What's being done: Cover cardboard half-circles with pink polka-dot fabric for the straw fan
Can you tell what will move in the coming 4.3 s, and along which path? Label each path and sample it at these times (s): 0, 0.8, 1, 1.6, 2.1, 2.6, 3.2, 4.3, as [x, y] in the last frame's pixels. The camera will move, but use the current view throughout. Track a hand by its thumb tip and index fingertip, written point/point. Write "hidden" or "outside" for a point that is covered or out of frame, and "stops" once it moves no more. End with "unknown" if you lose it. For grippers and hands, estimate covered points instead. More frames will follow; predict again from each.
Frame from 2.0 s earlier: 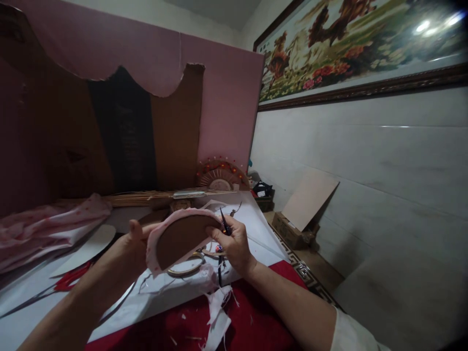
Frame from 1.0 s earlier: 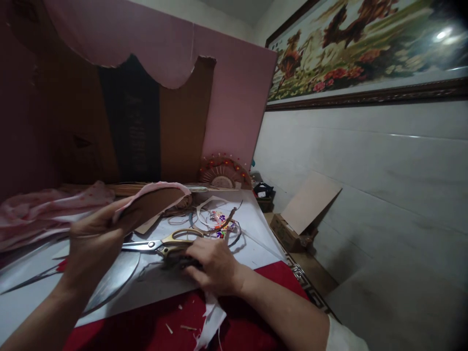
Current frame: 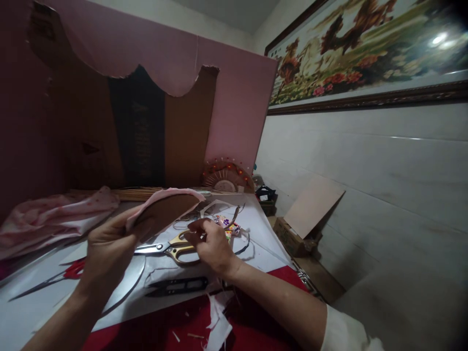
left hand: [159, 223]/[151, 202] [186, 243]/[195, 231] [184, 245]/[197, 234] [180, 247]/[195, 232] [184, 245]/[195, 229] [194, 253]/[205, 234] [197, 246]/[197, 241] [198, 247]/[195, 244]
right hand: [186, 236]/[187, 230] [198, 233]/[189, 230] [202, 233]/[194, 232] [201, 245]/[193, 228] [200, 241]/[198, 227] [206, 234]/[208, 228] [202, 235]/[202, 228] [197, 244]/[195, 245]

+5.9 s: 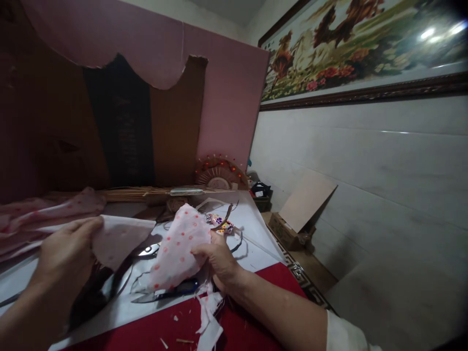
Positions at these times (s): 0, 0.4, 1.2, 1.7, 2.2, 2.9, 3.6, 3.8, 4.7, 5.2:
pink polka-dot fabric piece: [181, 247] [170, 262] [169, 259] [176, 254] [171, 246] [176, 250] [174, 247] [176, 249] [180, 253] [177, 255]
left hand: [118, 221]/[107, 220] [172, 231]/[172, 226] [153, 219]/[159, 227] [176, 239]/[178, 239] [166, 238]/[167, 234] [177, 239]/[174, 233] [171, 241]/[170, 234] [173, 243]/[172, 235] [174, 235]/[173, 236] [152, 229]/[157, 226]
right hand: [195, 253]/[191, 235] [184, 267]/[180, 242] [184, 255]/[179, 247] [196, 232]/[197, 245] [210, 222]/[202, 220] [192, 239]/[190, 235] [195, 233]/[189, 229] [195, 237]/[193, 230] [193, 236]/[196, 237] [190, 241]/[192, 241]

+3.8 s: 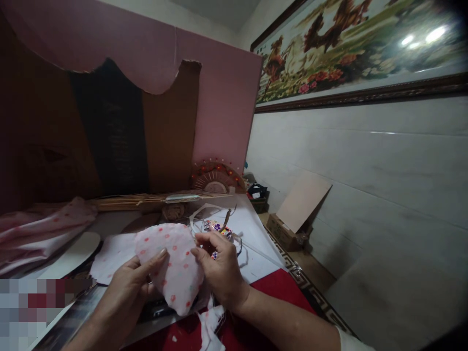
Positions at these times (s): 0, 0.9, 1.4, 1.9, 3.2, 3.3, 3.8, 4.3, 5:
pink polka-dot fabric piece: [173, 263] [178, 267] [174, 270] [179, 276] [184, 266] [183, 265] [176, 271] [173, 276] [170, 277]
left hand: [170, 256]/[169, 247] [171, 248]/[170, 249] [148, 243]/[153, 239] [158, 250]/[159, 240] [171, 254]/[172, 245] [173, 254]/[171, 244] [165, 253]/[164, 246] [152, 243]/[147, 249] [147, 242]/[143, 251]
right hand: [194, 249]/[191, 241] [192, 248]/[194, 249] [188, 254]/[190, 254] [193, 254]/[195, 251] [196, 247]/[199, 247] [194, 247]/[198, 248] [190, 252]/[192, 254] [186, 260]/[189, 261] [186, 260]/[188, 260]

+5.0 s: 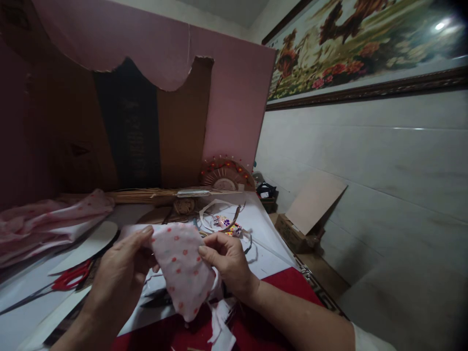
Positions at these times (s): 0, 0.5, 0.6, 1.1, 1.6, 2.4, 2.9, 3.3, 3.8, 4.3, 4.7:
pink polka-dot fabric piece: [183, 265] [182, 267] [183, 267] [188, 260] [190, 258] [199, 239] [199, 240] [197, 244] [194, 284] [195, 286] [190, 264]
right hand: [197, 250]/[199, 250] [199, 246]/[200, 248] [200, 245]/[201, 248] [203, 244]/[204, 246] [206, 241]/[207, 243] [215, 229]/[214, 229] [216, 229]/[216, 229] [213, 232]/[214, 233] [208, 234]/[210, 234] [205, 237]/[211, 242] [205, 235]/[206, 248]

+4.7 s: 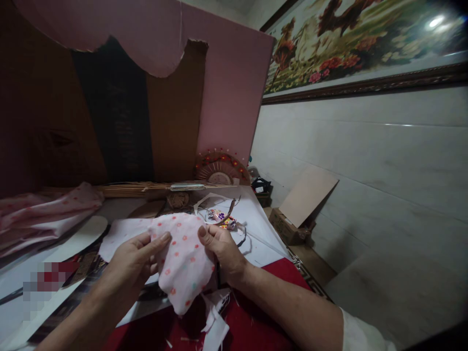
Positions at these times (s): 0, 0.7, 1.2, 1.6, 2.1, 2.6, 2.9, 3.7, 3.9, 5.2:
pink polka-dot fabric piece: [183, 257] [171, 237] [173, 233] [172, 234] [167, 234] [167, 236] [167, 236] [165, 236] [168, 230] [169, 254]
left hand: [179, 238]/[174, 237] [159, 234]/[161, 224] [158, 232]/[157, 223] [142, 226]/[146, 219] [142, 218]/[147, 215] unknown
right hand: [198, 228]/[200, 241] [182, 257]/[186, 249] [187, 246]/[190, 244] [192, 246]/[193, 243] [195, 243]/[198, 241] [195, 243]/[196, 241] [196, 241]/[195, 238] [197, 240]/[197, 240] [199, 238]/[198, 235] [190, 254]/[193, 249]

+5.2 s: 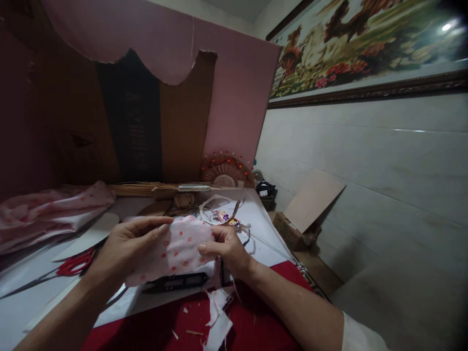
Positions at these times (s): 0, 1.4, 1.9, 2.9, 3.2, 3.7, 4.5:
pink polka-dot fabric piece: [178, 249] [190, 223] [183, 225] [195, 224] [199, 221] [194, 218] [189, 234]
left hand: [173, 229]/[170, 223] [183, 233]/[182, 230] [180, 228]/[179, 220] [198, 257]/[213, 231] [164, 240]/[177, 213] [190, 253]/[213, 228] [181, 230]/[181, 230]
right hand: [198, 249]/[199, 246] [158, 299]/[165, 239] [223, 211]/[214, 203] [207, 227]/[204, 225] [213, 220]/[215, 219] [211, 222]/[210, 220] [205, 227]/[204, 225]

